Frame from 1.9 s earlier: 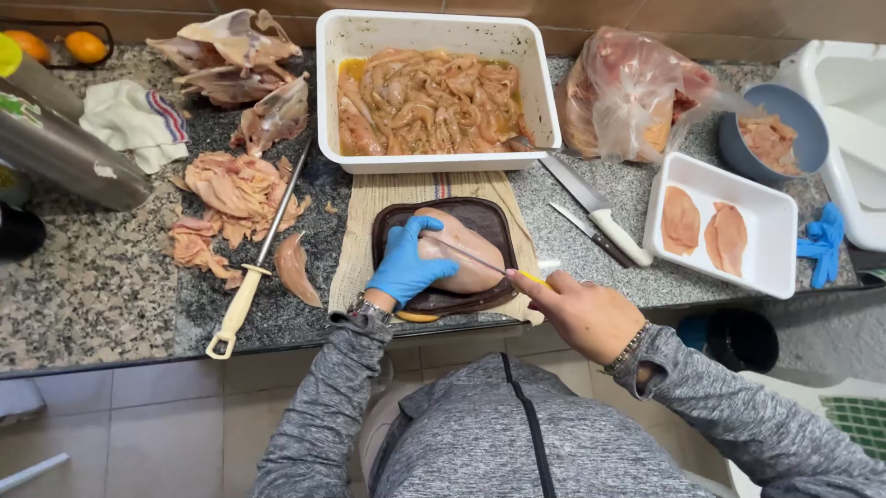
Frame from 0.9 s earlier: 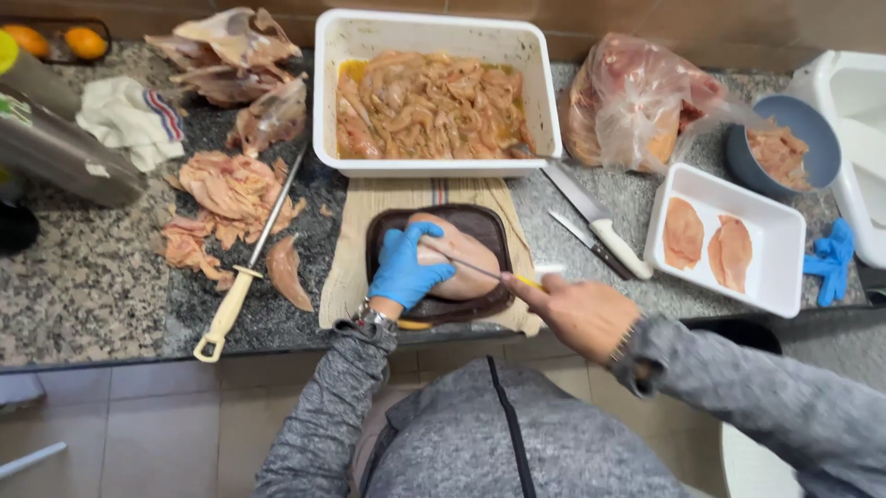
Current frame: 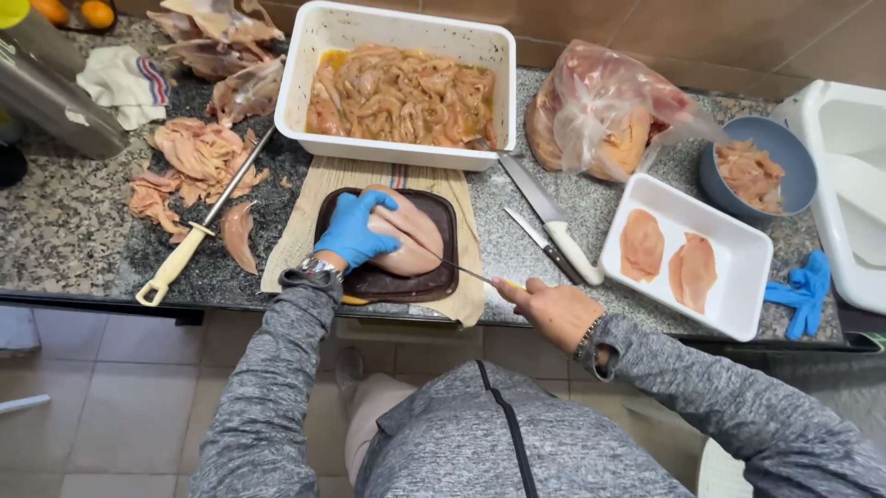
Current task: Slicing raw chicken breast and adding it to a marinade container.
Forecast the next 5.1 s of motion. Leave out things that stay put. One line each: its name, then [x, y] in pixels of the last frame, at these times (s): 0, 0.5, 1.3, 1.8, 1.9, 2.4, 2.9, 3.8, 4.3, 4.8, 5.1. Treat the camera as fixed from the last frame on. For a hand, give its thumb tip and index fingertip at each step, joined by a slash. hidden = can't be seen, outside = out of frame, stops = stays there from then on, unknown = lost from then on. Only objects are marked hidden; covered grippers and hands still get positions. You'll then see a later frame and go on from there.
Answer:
yellow-handled knife: [496, 284] [538, 275] [421, 234] [408, 234] [411, 244] [422, 266] [440, 314] [428, 263] [442, 268] [448, 266] [439, 285]
bone-in chicken breast: [403, 234] [404, 226] [400, 209] [393, 202] [390, 208] [393, 211] [391, 211] [404, 211] [407, 208] [402, 214] [400, 212]
left hand: [395, 246]/[389, 207] [445, 275]/[402, 245] [416, 265]/[381, 185] [408, 251]/[389, 210] [406, 251]/[388, 211] [400, 248]/[390, 218] [393, 263]/[389, 229] [392, 272]/[398, 241] [385, 276]/[394, 246] [395, 268]/[394, 247] [398, 263]/[392, 248]
right hand: [530, 309]/[494, 278] [554, 307]/[554, 270] [429, 255]/[425, 234] [422, 259]/[426, 253] [431, 266]/[434, 256] [432, 290]/[436, 277] [446, 358]/[444, 316] [436, 296]/[434, 263] [449, 297]/[447, 268] [461, 283]/[455, 267] [439, 308]/[438, 289]

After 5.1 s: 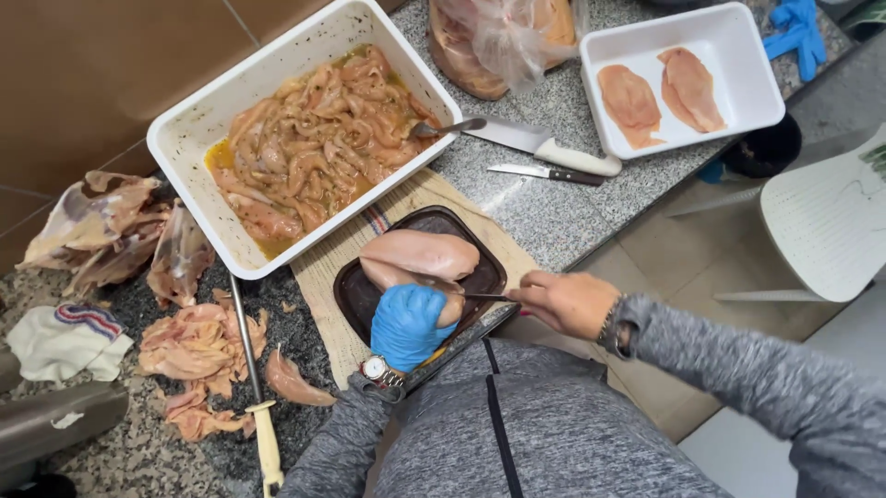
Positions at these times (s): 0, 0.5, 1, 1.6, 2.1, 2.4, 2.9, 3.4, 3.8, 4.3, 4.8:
yellow-handled knife: [508, 297] [533, 312] [470, 290] [473, 301] [490, 305] [518, 321] [466, 290] [472, 301] [480, 296] [466, 300] [431, 294]
bone-in chicken breast: [418, 266] [429, 272] [430, 267] [429, 271] [431, 265] [433, 265] [434, 258] stops
left hand: [457, 309]/[442, 303] [427, 291]/[387, 275] [421, 282]/[387, 259] [415, 291]/[381, 261] [412, 289]/[381, 258] [412, 283]/[402, 258] [407, 285]/[396, 256] [402, 288]/[395, 264] [402, 282]/[402, 263] [397, 284]/[399, 269] [396, 289]/[381, 285]
right hand: [528, 319]/[510, 302] [553, 344]/[540, 315] [504, 321]/[471, 291] [488, 320]/[476, 299] [504, 334]/[491, 307] [542, 346]/[522, 320] [485, 318]/[466, 293] [488, 324]/[476, 302] [502, 323]/[482, 298] [489, 324]/[474, 304] [446, 316]/[431, 294]

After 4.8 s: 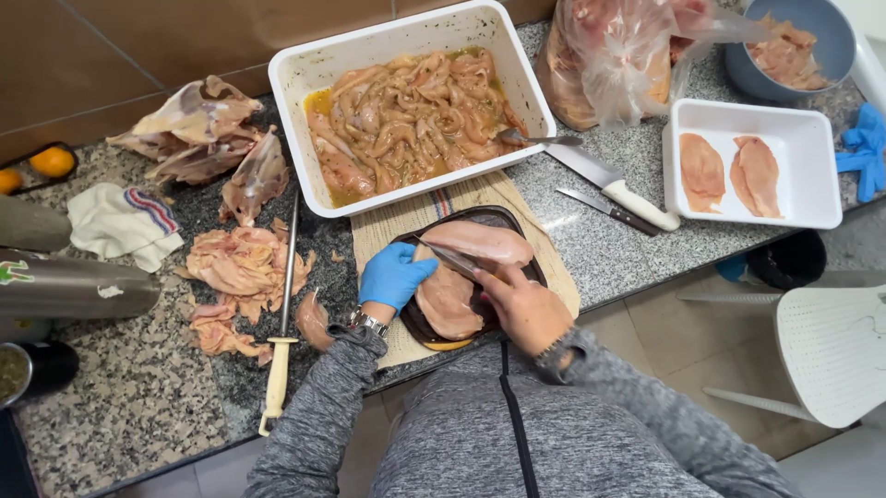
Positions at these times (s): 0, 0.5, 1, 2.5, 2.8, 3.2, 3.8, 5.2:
yellow-handled knife: [476, 274] [472, 274] [541, 318] [608, 298] [637, 301] [647, 276] [643, 277] [596, 322]
bone-in chicken breast: [473, 249] [471, 249] [513, 181] [513, 181] [513, 181] [513, 181] [484, 199] [506, 263]
boneless chicken fillet: hidden hidden [441, 304] [512, 272] [510, 251] [465, 233] [428, 243] [428, 243]
left hand: [434, 265]/[417, 259] [427, 270]/[414, 265] [426, 283]/[410, 275] [502, 299]/[499, 269] [506, 264]/[500, 234] [492, 181]/[482, 196] [480, 224]/[479, 228] [536, 249]/[500, 234]
right hand: [485, 299]/[476, 274] [482, 301]/[473, 277] [562, 351]/[535, 314] [604, 316]/[620, 284] [627, 321]/[649, 298] [639, 299]/[657, 277] [638, 296]/[651, 273] [591, 342]/[605, 322]

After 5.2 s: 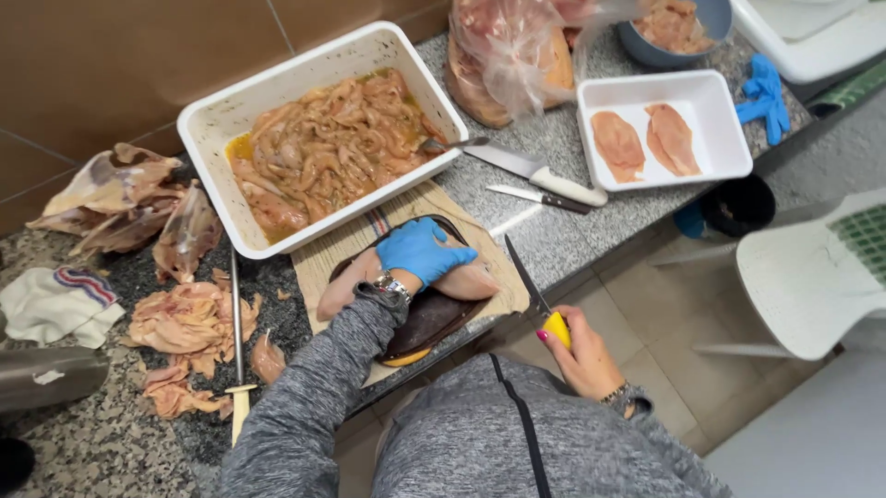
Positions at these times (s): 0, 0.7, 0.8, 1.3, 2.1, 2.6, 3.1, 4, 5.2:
yellow-handled knife: [547, 313] [522, 300] [521, 301] [519, 299] [534, 305] [584, 317] [537, 298] [546, 282] [427, 317]
bone-in chicken breast: [451, 273] [466, 263] [465, 264] [467, 270] [463, 268] [447, 260] [447, 260] [449, 271] [401, 277]
boneless chicken fillet: [347, 285] [347, 285] [347, 285] [347, 285] [347, 285] [369, 264] [372, 268] [309, 322] [309, 322]
left hand: [474, 253]/[440, 246] [467, 265]/[463, 246] [466, 266]/[464, 247] [467, 270]/[466, 252] [465, 274]/[466, 251] [429, 300]/[418, 232] [387, 278]/[363, 257] [436, 292]/[454, 256] [426, 313]/[372, 264]
right hand: [545, 332]/[555, 311] [542, 341]/[519, 298] [545, 342]/[517, 298] [547, 336]/[513, 292] [569, 343]/[532, 304] [610, 359]/[581, 317] [545, 324]/[529, 281] [551, 308]/[543, 263] [428, 334]/[420, 297]

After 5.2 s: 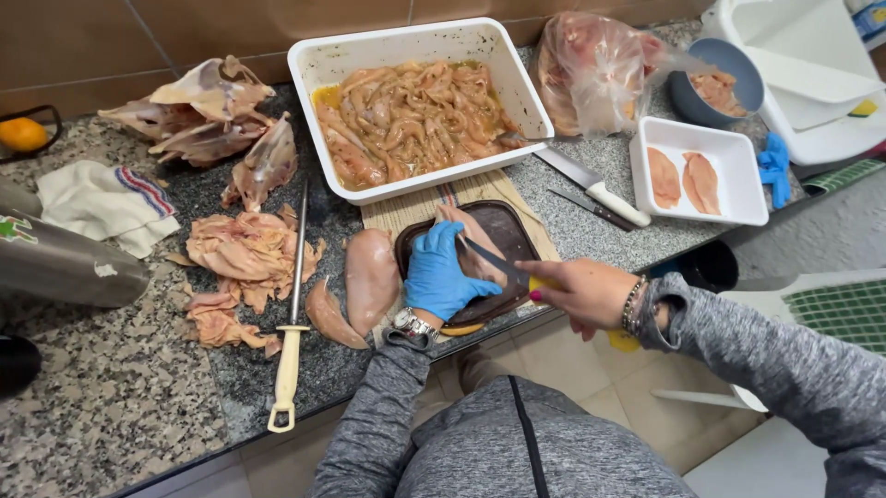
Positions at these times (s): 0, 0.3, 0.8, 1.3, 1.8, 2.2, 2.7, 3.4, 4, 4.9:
yellow-handled knife: [526, 279] [516, 277] [508, 274] [511, 291] [496, 308] [506, 336] [571, 351] [609, 275] [567, 244] [524, 227]
bone-in chicken breast: [473, 249] [475, 247] [471, 246] [470, 246] [471, 252] [471, 255] [475, 261] [485, 264] [485, 241] [466, 241]
left hand: [497, 286]/[458, 228] [496, 286]/[455, 225] [493, 285]/[456, 226] [494, 281]/[454, 225] [474, 297]/[457, 227] [468, 304]/[462, 278] [462, 261]/[447, 254] [517, 260]/[496, 254] [499, 265]/[489, 233] [475, 271]/[485, 246]
right hand: [531, 292]/[516, 262] [523, 288]/[510, 263] [514, 293]/[501, 269] [520, 307]/[501, 289] [516, 355]/[504, 308] [526, 379]/[508, 335] [578, 392]/[580, 342] [610, 295]/[617, 272] [577, 268]/[565, 238] [543, 243]/[517, 222]

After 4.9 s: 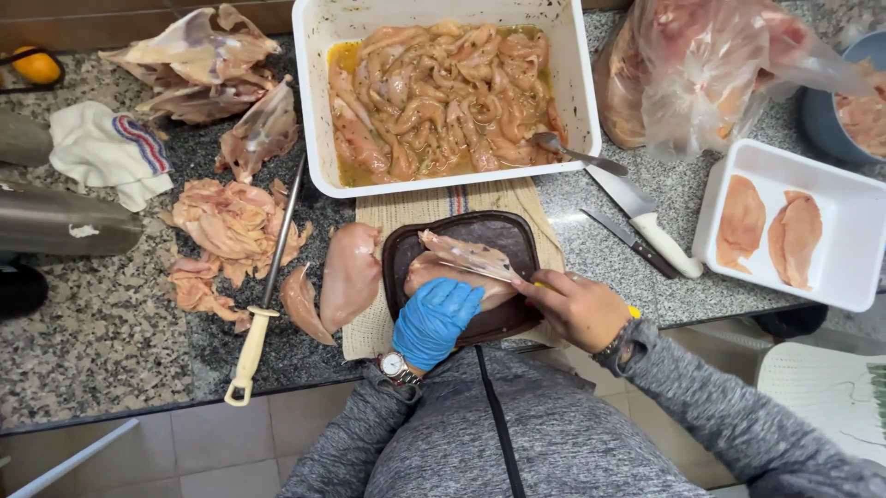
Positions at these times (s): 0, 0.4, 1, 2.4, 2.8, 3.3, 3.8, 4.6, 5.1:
yellow-handled knife: [523, 284] [540, 271] [601, 301] [547, 291] [608, 310] [526, 309] [576, 331] [528, 329] [489, 306]
bone-in chicken breast: [462, 271] [467, 270] [472, 281] [469, 283] [475, 288] [477, 296] [484, 306] [486, 302] [482, 296]
left hand: [460, 313]/[477, 289] [460, 315]/[477, 295] [474, 324]/[476, 309] [464, 330]/[478, 309] [464, 338]/[474, 327] [465, 344]/[477, 335] [465, 371]/[471, 348] [455, 309]/[473, 278] [457, 308]/[477, 275]
right hand: [542, 306]/[514, 278] [559, 281]/[532, 270] [630, 312]/[594, 297] [559, 307]/[542, 293] [623, 329]/[595, 309] [527, 332]/[510, 310] [580, 353]/[566, 330] [533, 359]/[519, 325] [497, 329]/[480, 301]

